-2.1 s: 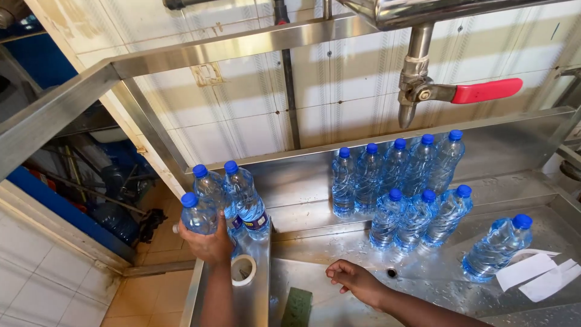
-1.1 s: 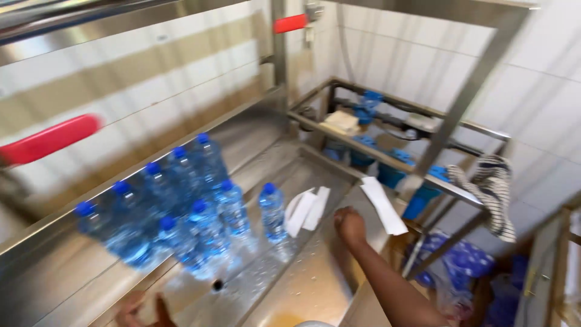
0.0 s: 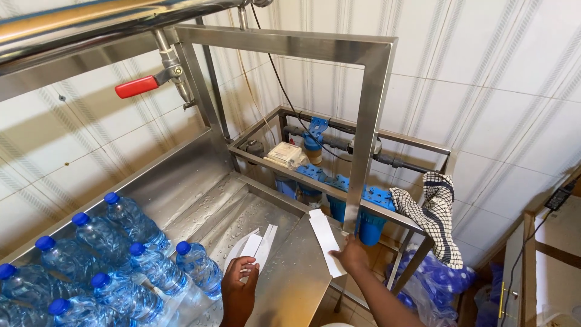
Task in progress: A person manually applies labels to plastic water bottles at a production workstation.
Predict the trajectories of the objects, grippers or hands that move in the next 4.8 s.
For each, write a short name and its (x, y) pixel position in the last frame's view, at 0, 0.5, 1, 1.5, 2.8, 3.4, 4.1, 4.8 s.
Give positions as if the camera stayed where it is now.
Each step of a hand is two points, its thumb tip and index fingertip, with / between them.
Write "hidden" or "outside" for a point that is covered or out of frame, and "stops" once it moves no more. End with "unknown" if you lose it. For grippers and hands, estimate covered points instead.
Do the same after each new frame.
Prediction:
purple bottle label with white back: (326, 242) (324, 240) (323, 240) (325, 241) (232, 254) (186, 283) (187, 279) (183, 303)
left hand: (255, 264)/(255, 261) (261, 269)/(260, 265) (259, 271)/(258, 268) (261, 270)/(261, 268) (222, 244)/(230, 242) (181, 276)/(178, 269) (189, 292)/(188, 292) (194, 285)/(193, 280)
right hand: (328, 253)/(344, 239) (336, 275)/(327, 260) (331, 259)/(327, 261) (333, 257)/(328, 243) (268, 293)/(255, 284) (187, 273)/(189, 274) (210, 257)/(208, 256) (182, 286)/(167, 290)

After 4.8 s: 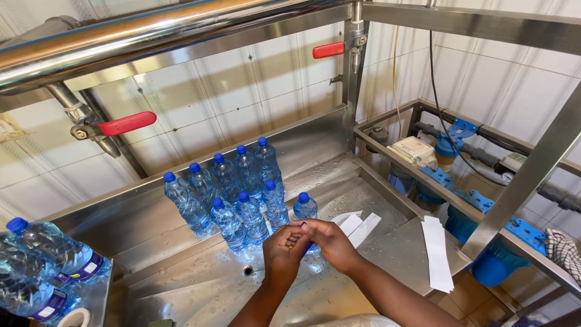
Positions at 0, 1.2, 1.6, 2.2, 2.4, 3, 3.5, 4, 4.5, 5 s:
water bottle with blue cap: (188, 204) (188, 204) (183, 199) (185, 222) (182, 246) (229, 219) (258, 212) stops
purple bottle label with white back: (307, 238) (255, 245) (245, 249) (266, 234) (259, 245) (275, 260) (289, 251) (285, 250) stops
left hand: (308, 231)/(308, 227) (263, 236)/(258, 248) (200, 216)/(182, 217) (190, 216)/(186, 216) (171, 239)/(180, 232) (214, 205)/(226, 201) (244, 198)/(252, 192) (241, 200)/(251, 192) (240, 198)/(262, 194) (243, 196)/(257, 198)
right hand: (303, 226)/(288, 225) (263, 242)/(267, 230) (263, 229)/(262, 229) (288, 228)/(287, 224) (285, 232)/(288, 229) (312, 231)/(314, 232) (329, 226)/(329, 225) (326, 226)/(326, 225) (318, 225)/(320, 226) (306, 221)/(310, 202)

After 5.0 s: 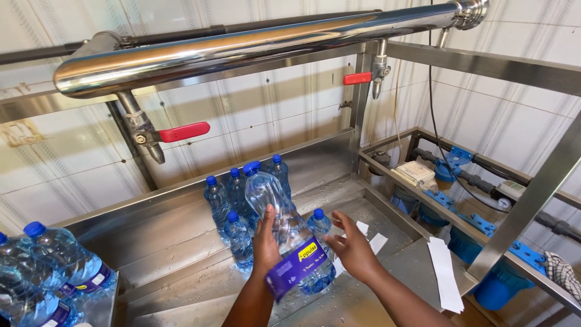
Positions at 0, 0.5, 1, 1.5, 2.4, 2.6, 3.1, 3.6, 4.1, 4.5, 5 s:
water bottle with blue cap: (27, 289) (27, 289) (27, 289) (27, 289) (27, 289) (27, 289) (41, 293) (37, 301) stops
water bottle with blue cap: (285, 227) (307, 233) (281, 240) (221, 272) (86, 283) (88, 276) (68, 277) stops
purple bottle label with white back: (301, 264) (327, 278) (319, 264) (248, 292) (141, 303) (120, 305) (103, 300) hidden hidden hidden hidden
purple bottle label with white back: hidden hidden hidden hidden hidden hidden hidden hidden (447, 279) (435, 270) (437, 272)
left hand: (269, 210)/(277, 213) (309, 219)/(301, 202) (294, 220)/(263, 212) (217, 248)/(190, 234) (110, 281)/(77, 264) (73, 289)/(39, 283) (58, 311)/(32, 308) (91, 310)/(63, 315) (248, 272)/(257, 268) (327, 255)/(336, 253) (362, 249)/(368, 246)
right hand: (325, 237)/(326, 219) (315, 214)/(281, 228) (273, 229)/(249, 259) (225, 254)/(211, 298) (115, 322)/(116, 271) (103, 308)/(120, 263) (87, 306)/(109, 264) (178, 313)/(185, 308) (411, 294)/(409, 294) (432, 300)/(448, 292) (445, 297)/(450, 295)

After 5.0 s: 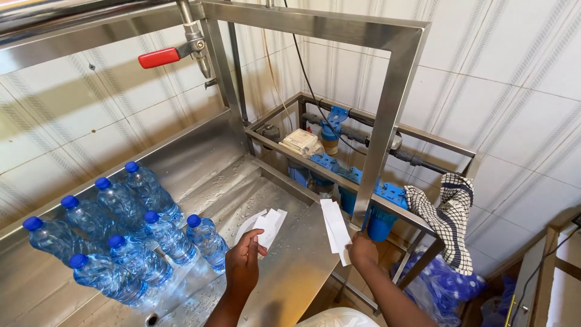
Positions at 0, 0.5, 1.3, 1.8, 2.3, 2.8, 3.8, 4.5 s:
purple bottle label with white back: (337, 227) (337, 226) (346, 197) (205, 266) (208, 270) (209, 265) (216, 264) (175, 242)
left hand: (254, 238)/(262, 232) (245, 243)/(254, 236) (217, 257)/(226, 252) (193, 246)/(195, 240) (203, 257)/(202, 252) (203, 262)/(204, 258) (220, 266)/(222, 264) (212, 261)/(212, 264)
right hand: (347, 245)/(351, 242) (349, 241)/(354, 240) (352, 222)/(351, 222) (234, 284)/(243, 281) (212, 258)/(213, 258) (220, 243)/(219, 251) (219, 248)/(218, 265) (206, 272)/(202, 247)

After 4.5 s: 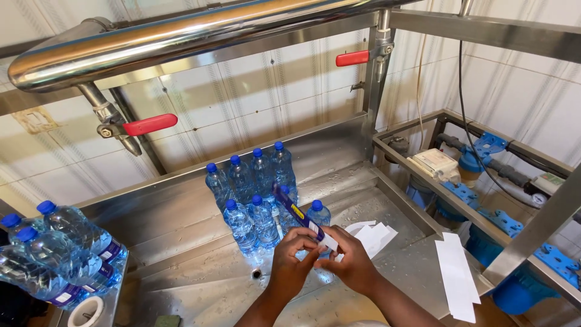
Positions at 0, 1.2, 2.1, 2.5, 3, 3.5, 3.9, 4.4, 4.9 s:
water bottle with blue cap: (241, 227) (241, 227) (238, 234) (211, 241) (213, 240) (223, 241) (228, 240) (232, 248) (219, 240)
purple bottle label with white back: (302, 217) (289, 253) (294, 248) (260, 271) (243, 280) (249, 277) (252, 278) (246, 287) (237, 284)
white backing paper strip: (329, 242) (375, 252) stops
left hand: (323, 246)/(321, 249) (286, 242)/(287, 257) (246, 230)/(240, 227) (202, 230)/(210, 225) (212, 223)/(207, 217) (222, 223)/(219, 214) (225, 223)/(224, 211) (224, 225)/(231, 216) (216, 224)/(214, 215)
right hand: (317, 253)/(315, 231) (287, 253)/(293, 243) (328, 235)/(327, 240) (297, 242)/(299, 246) (285, 246)/(285, 249) (292, 244)/(293, 247) (294, 244)/(295, 246) (276, 255)/(280, 258) (252, 246)/(244, 253)

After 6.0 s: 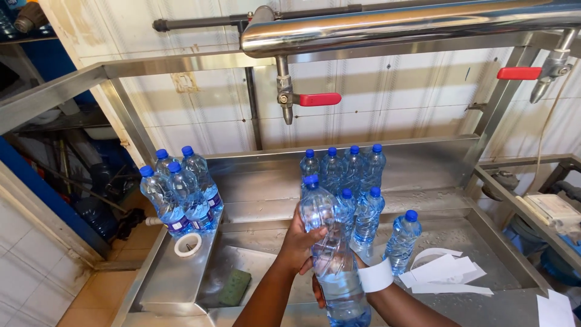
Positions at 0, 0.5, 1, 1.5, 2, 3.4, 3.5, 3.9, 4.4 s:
water bottle with blue cap: (330, 254) (278, 246) (140, 244) (133, 239) hidden hidden hidden hidden hidden
purple bottle label with white back: (350, 280) (297, 288) hidden hidden hidden hidden hidden hidden hidden
purple bottle label with white back: hidden hidden hidden hidden outside outside outside outside (411, 261)
left hand: (326, 230)/(313, 199) (289, 226)/(251, 219) (153, 231)/(106, 231) (160, 230)/(100, 245) (362, 239)/(360, 232) (459, 272)/(460, 267) (461, 274)/(462, 272) (456, 275)/(454, 277) (408, 226)/(412, 226)
right hand: (337, 228)/(311, 247) (294, 246)/(301, 221) (326, 253)/(328, 227) (393, 268)/(392, 258) outside outside outside outside (441, 294)/(439, 292)

